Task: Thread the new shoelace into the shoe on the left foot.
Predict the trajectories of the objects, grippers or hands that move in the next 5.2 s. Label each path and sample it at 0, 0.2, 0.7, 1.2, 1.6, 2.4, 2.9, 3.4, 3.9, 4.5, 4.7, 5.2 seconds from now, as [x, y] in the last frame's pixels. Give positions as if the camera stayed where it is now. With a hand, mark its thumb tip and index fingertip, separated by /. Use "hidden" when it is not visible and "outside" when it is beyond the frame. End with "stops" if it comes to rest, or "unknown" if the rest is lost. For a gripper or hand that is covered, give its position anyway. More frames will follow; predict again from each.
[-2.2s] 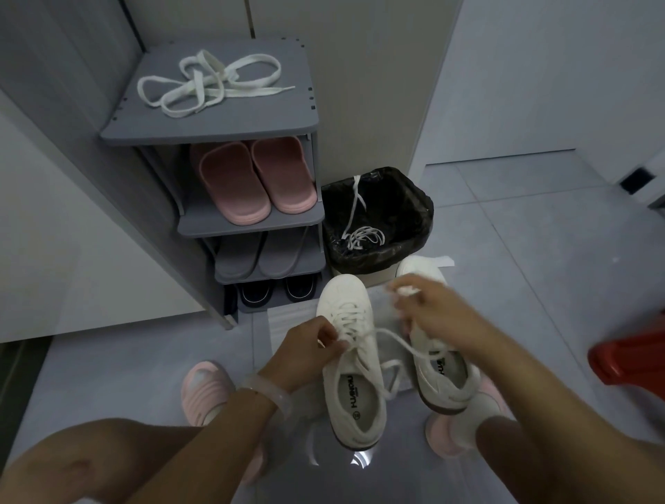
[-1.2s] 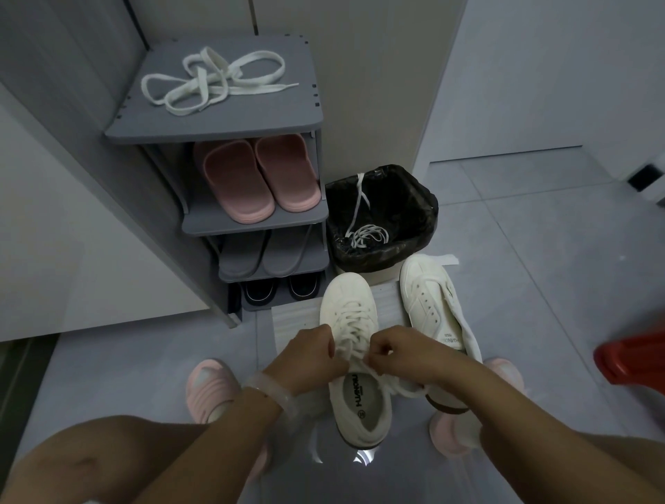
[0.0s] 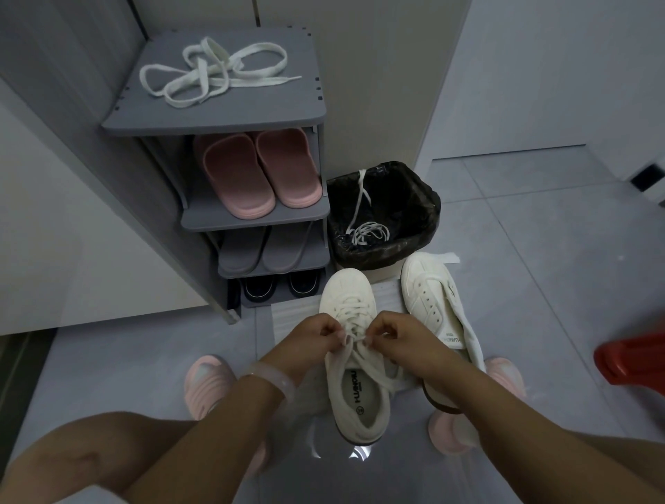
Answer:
left hand: [345, 329]/[346, 334] [343, 329]/[345, 333] [338, 325]/[342, 333] [349, 327]/[346, 333] [336, 318]/[338, 325] [347, 322]/[346, 323] [344, 310]/[346, 316] [339, 319]/[340, 322] [341, 306]/[338, 312] [339, 310]/[343, 308] [340, 306]/[342, 304] [342, 306]/[345, 316]
right hand: [364, 338]/[367, 340] [367, 338]/[361, 337] [363, 322]/[363, 329] [361, 327]/[365, 331] [366, 318]/[364, 309] [365, 322]/[368, 327] [368, 316]/[369, 313] [368, 321]/[368, 321] [365, 314]/[368, 315] [366, 309]/[370, 309] stops

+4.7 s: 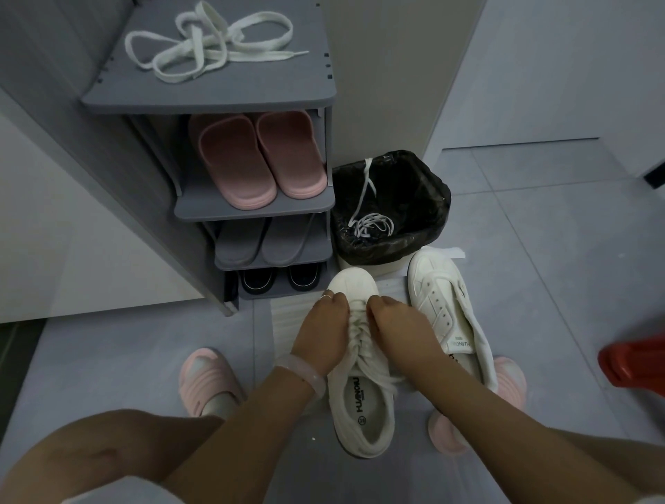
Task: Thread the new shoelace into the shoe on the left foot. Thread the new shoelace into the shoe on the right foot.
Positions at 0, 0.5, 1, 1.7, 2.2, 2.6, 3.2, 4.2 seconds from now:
white sneaker (left foot): [359, 362] [357, 362] [359, 364] [352, 361] [320, 344] [307, 348] [300, 346] [301, 341]
white sneaker (right foot): [450, 325] [450, 325] [450, 325] [450, 325] [450, 325] [450, 325] [379, 339] [372, 335]
white flat shoelace: [359, 333] [357, 332] [361, 342] [356, 340] [321, 338] [308, 325] [299, 324] [300, 333]
white flat shoelace: [209, 42] [209, 42] [209, 42] [209, 42] [209, 42] [209, 42] [209, 42] [151, 60]
left hand: [343, 305]/[345, 303] [346, 305]/[349, 317] [361, 369]/[347, 342] [347, 376]/[340, 370] [316, 350]/[301, 324] [286, 360]/[278, 321] [283, 361]/[276, 323] [189, 152]/[232, 154]
right hand: [373, 309]/[372, 305] [372, 309]/[374, 304] [369, 375]/[384, 370] [359, 380]/[349, 385] [338, 381]/[341, 374] [385, 324]/[373, 308] [408, 351]/[406, 323] [163, 92]/[166, 95]

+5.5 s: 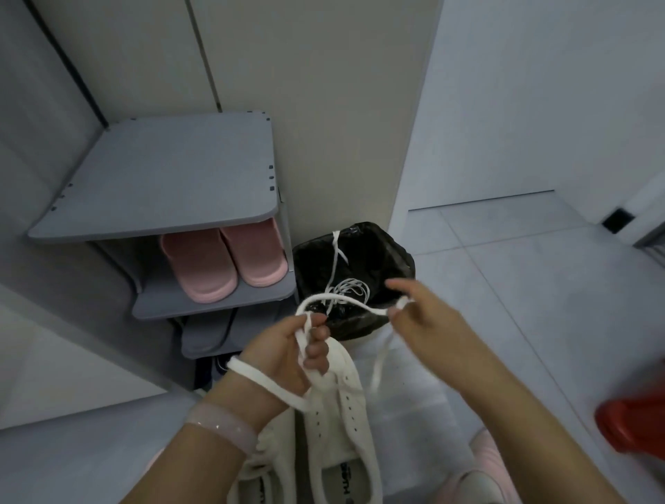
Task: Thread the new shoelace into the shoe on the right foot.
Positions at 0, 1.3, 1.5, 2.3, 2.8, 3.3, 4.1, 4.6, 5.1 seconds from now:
white sneaker (right foot): [341, 431] [341, 431] [341, 431] [341, 431] [341, 431] [341, 431] [341, 431] [336, 440] [346, 463]
white flat shoelace: [330, 301] [321, 342] [319, 340] [314, 347] [331, 364] [310, 345] [337, 364] [409, 381] [416, 385]
left hand: [312, 317]/[323, 320] [338, 361]/[331, 378] [334, 360]/[336, 370] [318, 340]/[326, 355] [319, 338]/[337, 347] [339, 367]/[357, 350] [195, 271]/[210, 278] [308, 399]/[302, 424] [321, 413]/[331, 436]
right hand: [394, 307]/[380, 285] [330, 344]/[303, 334] [326, 343]/[300, 330] [334, 355]/[317, 318] [361, 314]/[365, 332] [324, 343]/[333, 358] [478, 254]/[464, 237] [362, 362]/[349, 361] [368, 411]/[357, 404]

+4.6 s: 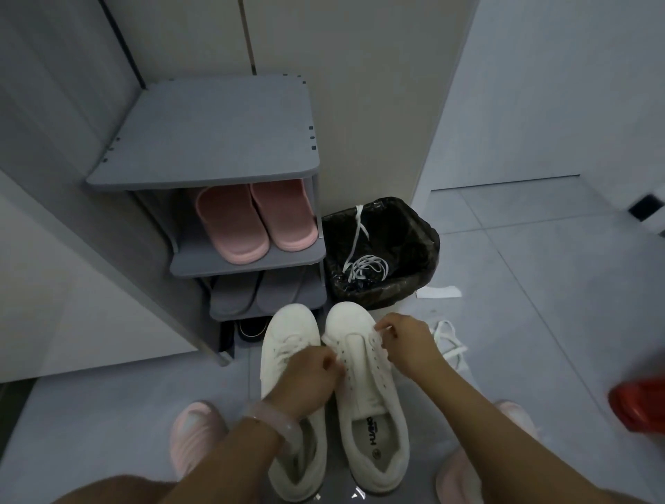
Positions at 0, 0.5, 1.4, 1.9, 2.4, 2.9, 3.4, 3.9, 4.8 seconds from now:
white sneaker (right foot): [366, 395] [379, 418] stops
left hand: [338, 357]/[335, 378] [351, 370]/[361, 390] [378, 356]/[386, 351] [379, 356]/[387, 354] [358, 343]/[373, 349] [345, 332]/[360, 338] [335, 348]/[345, 353] [341, 351]/[347, 353] [348, 352]/[349, 361]
right hand: [389, 326]/[376, 326] [396, 371]/[386, 364] [394, 357]/[388, 352] [399, 360]/[390, 355] [377, 367]/[369, 342] [386, 323]/[370, 328] [363, 328]/[366, 349] [373, 354]/[356, 353] [363, 362]/[356, 351]

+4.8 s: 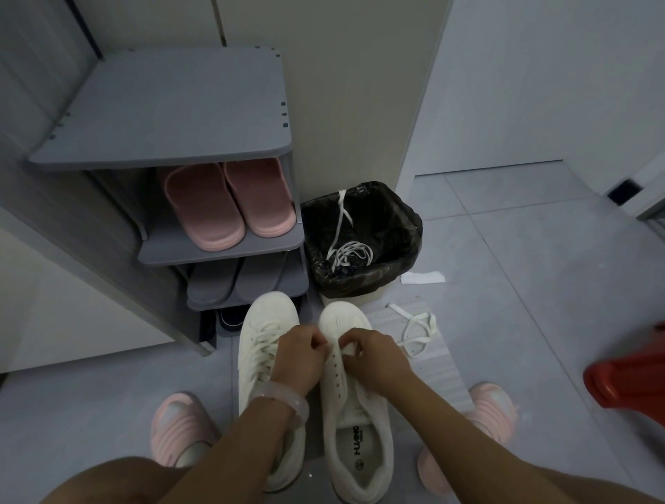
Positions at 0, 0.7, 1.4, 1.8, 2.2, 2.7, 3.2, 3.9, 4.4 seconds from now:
white flat shoelace: [414, 328] [353, 313] [365, 312] [355, 308] [365, 312] [392, 312] [409, 334] [345, 328] [344, 350]
left hand: [328, 340]/[327, 349] [349, 335]/[339, 311] [369, 315]/[383, 333] [362, 302]/[378, 327] [355, 313]/[352, 318] [369, 392]/[382, 373] [365, 348]/[362, 354] [372, 387]/[371, 375] [319, 331]/[317, 338]
right hand: [342, 349]/[336, 339] [367, 287]/[362, 303] [363, 300]/[358, 276] [351, 303]/[335, 314] [360, 297]/[347, 295] [429, 189]/[416, 201] [448, 213]/[441, 213] [345, 319]/[351, 340] [344, 359]/[344, 360]

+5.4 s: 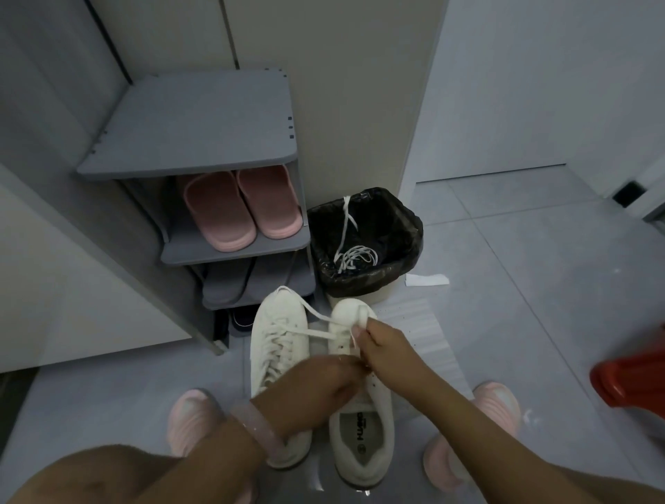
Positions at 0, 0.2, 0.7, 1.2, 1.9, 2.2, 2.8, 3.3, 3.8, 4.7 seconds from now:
white flat shoelace: [348, 322] [340, 321] [400, 258] [353, 338] [355, 326] [369, 384] [384, 294] [359, 294] [388, 282] [355, 324]
left hand: [359, 382]/[368, 375] [364, 388]/[374, 373] [363, 335]/[357, 307] [356, 332]/[361, 331] [361, 384]/[376, 362] [356, 364]/[371, 360] [382, 320]/[380, 341] [365, 260]/[382, 272] [389, 290]/[397, 279] [331, 295]/[334, 282]
right hand: [353, 323]/[356, 346] [342, 316]/[340, 340] [391, 238]/[393, 279] [354, 353]/[351, 336] [362, 327]/[351, 329] [372, 390]/[367, 391] [382, 291]/[364, 282] [343, 293]/[331, 297] [398, 236]/[376, 231] [444, 252]/[423, 258]

